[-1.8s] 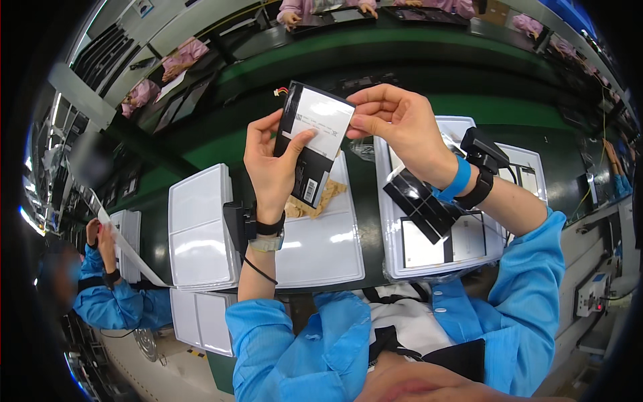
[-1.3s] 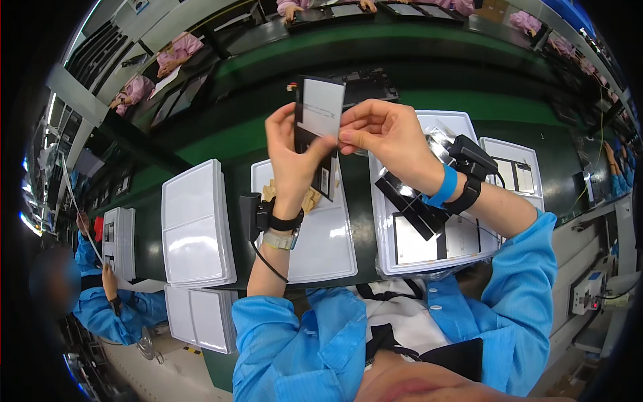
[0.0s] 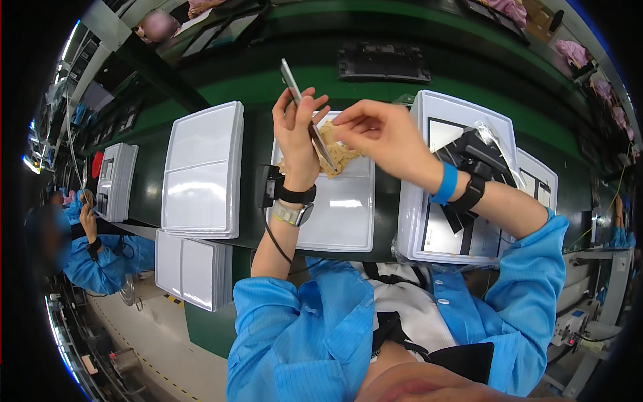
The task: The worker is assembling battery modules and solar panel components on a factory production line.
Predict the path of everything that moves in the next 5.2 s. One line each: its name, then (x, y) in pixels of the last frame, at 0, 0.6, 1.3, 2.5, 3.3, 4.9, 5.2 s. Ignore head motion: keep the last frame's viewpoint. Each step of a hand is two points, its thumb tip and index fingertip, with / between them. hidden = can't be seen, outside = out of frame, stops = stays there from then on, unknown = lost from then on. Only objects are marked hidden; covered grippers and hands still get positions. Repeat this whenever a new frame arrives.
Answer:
flat silver and black battery: (306, 113) (290, 110) (236, 125) (367, 55) (355, 67) (310, 68) (310, 68)
empty white plastic tray: (200, 169) (200, 169) (200, 169) (200, 169) (200, 169) (127, 257) (188, 271)
black laptop chassis: (383, 63) (383, 63) (383, 63) (383, 63) (353, 50) (308, 64) (308, 64)
tan backing paper strip: hidden (326, 165) (332, 124) hidden hidden hidden hidden
left hand: (305, 100)/(293, 90) (289, 99)/(290, 89) (220, 108)/(246, 88) (351, 64)/(352, 55) (338, 86)/(331, 51) (138, 292)/(138, 289) (194, 301)/(198, 305)
right hand: (343, 130)/(342, 121) (330, 168)/(333, 156) (346, 126)/(340, 120) (388, 56)/(389, 43) (374, 87)/(371, 52) (375, 217)/(357, 205) (376, 217)/(358, 205)

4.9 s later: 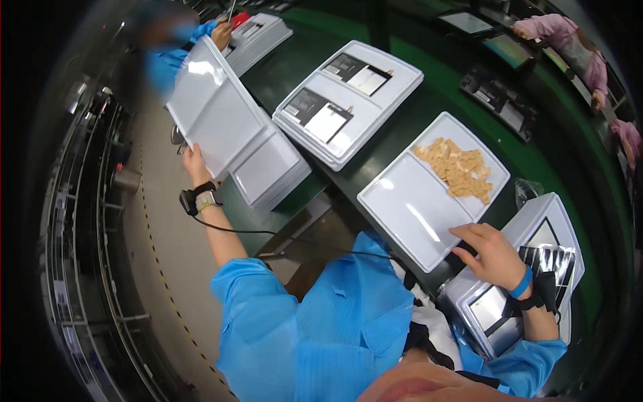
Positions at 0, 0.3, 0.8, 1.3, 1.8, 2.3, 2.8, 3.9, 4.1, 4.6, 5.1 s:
flat silver and black battery: (316, 115) (316, 115) (316, 115) (343, 87) (513, 188) (514, 183) (506, 180) (448, 137) (380, 86) (356, 66) (395, 80)
empty white plastic tray: (214, 109) (251, 162) (273, 162) stops
clear sheet of black tape strips: (548, 269) (548, 269) (548, 269) (548, 269) (548, 269) (548, 269) (548, 269) (548, 269) (548, 269) (548, 269) (533, 302)
tan backing paper strip: hidden hidden hidden hidden hidden hidden hidden (514, 170) (470, 194) hidden hidden
left hand: (196, 142)/(198, 140) (234, 187)/(233, 193) (288, 132)/(285, 105) (348, 94)/(338, 69) (522, 181)/(518, 150) (521, 162)/(503, 134) (520, 171)/(513, 140) (430, 96)/(473, 105) (369, 53)/(413, 70) (353, 48)/(336, 41) (560, 230)/(583, 216)
right hand: (459, 253)/(454, 234) (459, 254)/(455, 233) (458, 256)/(454, 238) (469, 234)/(467, 210) (552, 202)/(556, 190) (525, 196)/(527, 187) (544, 189)/(545, 179) (523, 196)/(525, 186) (481, 210)/(484, 199) (482, 305)/(496, 289) (555, 312)/(570, 296)

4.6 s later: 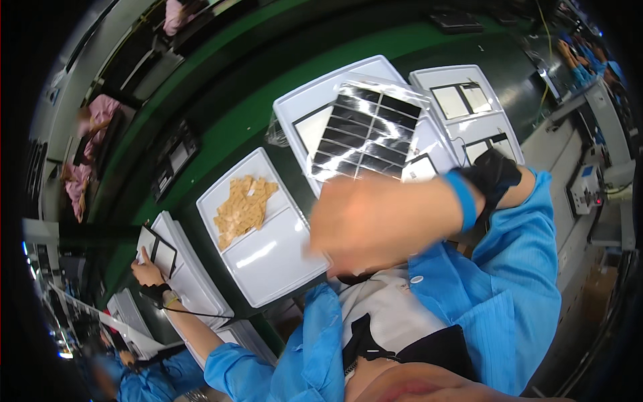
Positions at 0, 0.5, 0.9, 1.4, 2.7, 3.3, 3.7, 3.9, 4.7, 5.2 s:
clear sheet of black tape strips: (367, 133) (381, 160) (377, 199) (374, 194) (365, 182) (371, 186) (365, 168) (368, 174) (340, 266) (363, 260)
black tape strip: hidden hidden hidden (372, 131) (362, 93) (365, 90) (367, 91) (368, 92) stops
black tape strip: hidden hidden hidden hidden hidden hidden hidden (336, 134) (418, 167) (417, 168)
left hand: (141, 251)/(134, 262) (268, 143)/(251, 104) (360, 157)/(347, 143) (360, 146)/(350, 137) (361, 138)/(348, 101) (360, 137)/(348, 102) (329, 144)/(315, 128) (331, 147)/(319, 138) (338, 192)/(333, 188) (393, 204)/(398, 178)
right hand: (345, 258)/(329, 239) (408, 120)/(394, 91) (384, 139)/(373, 102) (377, 141)/(363, 101) (373, 88)/(372, 69) (388, 105)/(377, 82) (379, 124)/(371, 85) (361, 128)/(349, 91) (426, 153)/(408, 122) (425, 156)/(408, 122)

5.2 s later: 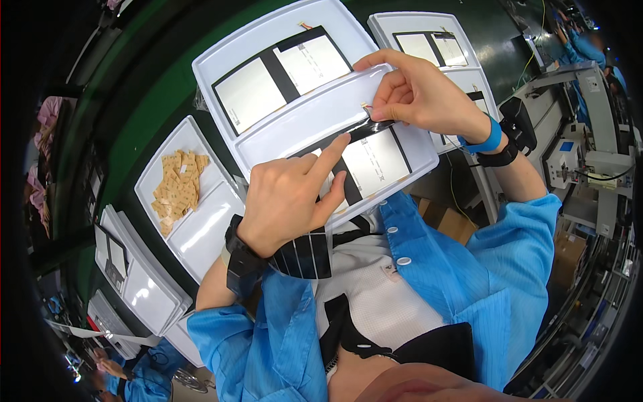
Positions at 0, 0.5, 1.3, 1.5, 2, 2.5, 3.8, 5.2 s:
clear sheet of black tape strips: (301, 246) (306, 246) (255, 230) (296, 243) (309, 194) (291, 182) (332, 215) (359, 238)
white plastic tray with two batteries: (313, 113) (313, 113) (310, 109) (353, 86) (434, 74) (433, 76) (450, 84) (439, 69)
flat silver and black battery: (350, 174) (350, 174) (347, 171) (419, 165) (462, 107) (463, 108) (475, 120) (465, 105)
black tape strip: (300, 38) (300, 38) (316, 24) outside hidden hidden hidden hidden
black tape strip: (368, 130) (364, 130) (371, 124) (447, 113) hidden hidden hidden hidden
left hand: (336, 176)/(342, 143) (331, 173)/(344, 135) (231, 140)/(216, 168) (276, 115)/(259, 143) (290, 140)/(301, 108) (269, 138)/(277, 103) (314, 164)/(330, 149) (358, 181)/(376, 159)
right hand: (379, 114)/(359, 72) (389, 113)/(374, 70) (402, 102)/(400, 74) (477, 91)/(468, 67) (490, 85)/(490, 74) (488, 86)/(489, 81) (486, 155)/(497, 136) (466, 142)/(453, 155)

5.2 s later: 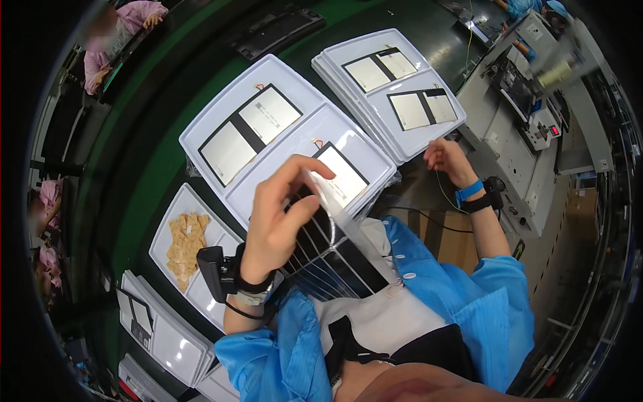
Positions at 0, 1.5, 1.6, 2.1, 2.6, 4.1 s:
clear sheet of black tape strips: (332, 246) (284, 188) (275, 199) (288, 196) (285, 190) (272, 175)
black tape strip: hidden hidden hidden (275, 143) (262, 141) (257, 101)
left hand: (316, 199)/(329, 179) (221, 169)/(232, 181) (203, 184)/(223, 202) (272, 173)/(259, 160) (272, 156)/(256, 155) (272, 146)/(244, 111)
right hand: (431, 142)/(423, 159) (314, 156)/(295, 109) (301, 158)/(280, 116) (290, 149)/(259, 93) (285, 125)/(263, 99) (275, 82)/(265, 65)

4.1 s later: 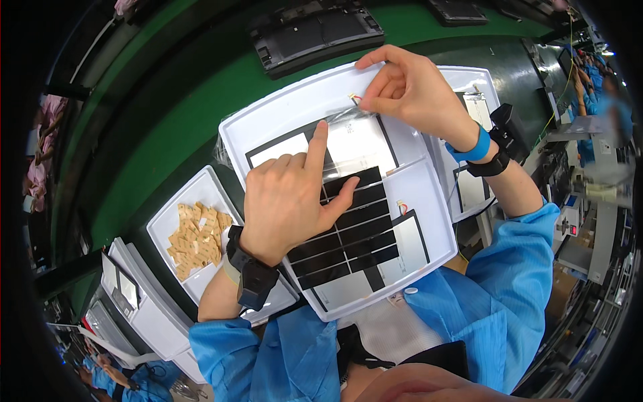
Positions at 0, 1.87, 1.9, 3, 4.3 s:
clear sheet of black tape strips: (337, 223) (332, 172) (328, 170) (308, 288) (367, 194)
black tape strip: hidden (286, 176) (285, 177) (391, 222) hidden
left hand: (343, 181)/(322, 122) (296, 193)/(279, 153) (289, 198)/(269, 164) (359, 277)/(351, 274) (324, 243)/(274, 193)
right hand: (371, 95)/(365, 65) (371, 179)/(362, 131) (372, 180)/(363, 130) (408, 209)/(402, 163) (377, 248)/(359, 202)

